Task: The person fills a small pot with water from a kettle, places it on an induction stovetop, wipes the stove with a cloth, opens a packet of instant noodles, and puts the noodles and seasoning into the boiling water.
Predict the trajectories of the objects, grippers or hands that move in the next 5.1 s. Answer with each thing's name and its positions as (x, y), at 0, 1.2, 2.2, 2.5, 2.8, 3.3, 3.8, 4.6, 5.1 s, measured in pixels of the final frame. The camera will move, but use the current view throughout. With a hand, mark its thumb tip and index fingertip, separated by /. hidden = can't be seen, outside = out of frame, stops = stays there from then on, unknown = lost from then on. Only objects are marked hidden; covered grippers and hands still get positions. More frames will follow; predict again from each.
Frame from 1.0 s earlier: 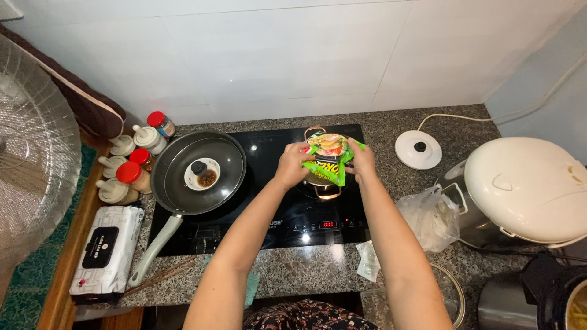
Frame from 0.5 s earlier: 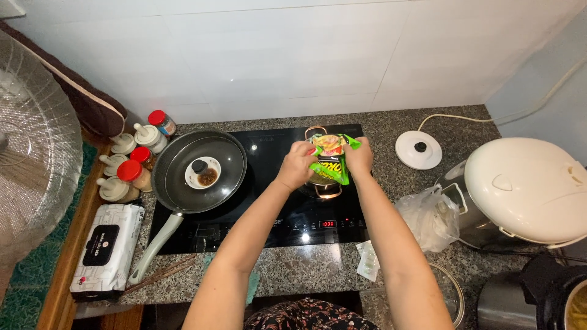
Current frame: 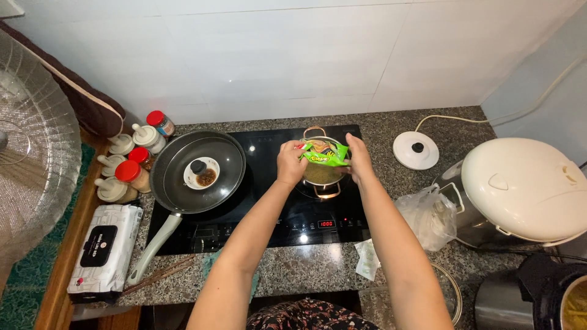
green instant noodle packet: (324, 153) (324, 154) (323, 156) (323, 146) (318, 141) (324, 148) (324, 149) (367, 218) outside
left hand: (305, 156)/(307, 155) (312, 170)/(312, 170) (306, 162)/(315, 158) (305, 152)/(308, 145) (300, 149)/(303, 144) (317, 160)/(320, 159) (320, 158)/(321, 159) (343, 217)/(344, 206) (355, 253)/(355, 249)
right hand: (345, 132)/(349, 137) (336, 163)/(342, 134) (345, 151)/(346, 150) (348, 141)/(348, 142) (340, 151)/(341, 152) (357, 158)/(354, 156) (353, 157)/(349, 153) (365, 235)/(369, 230) outside

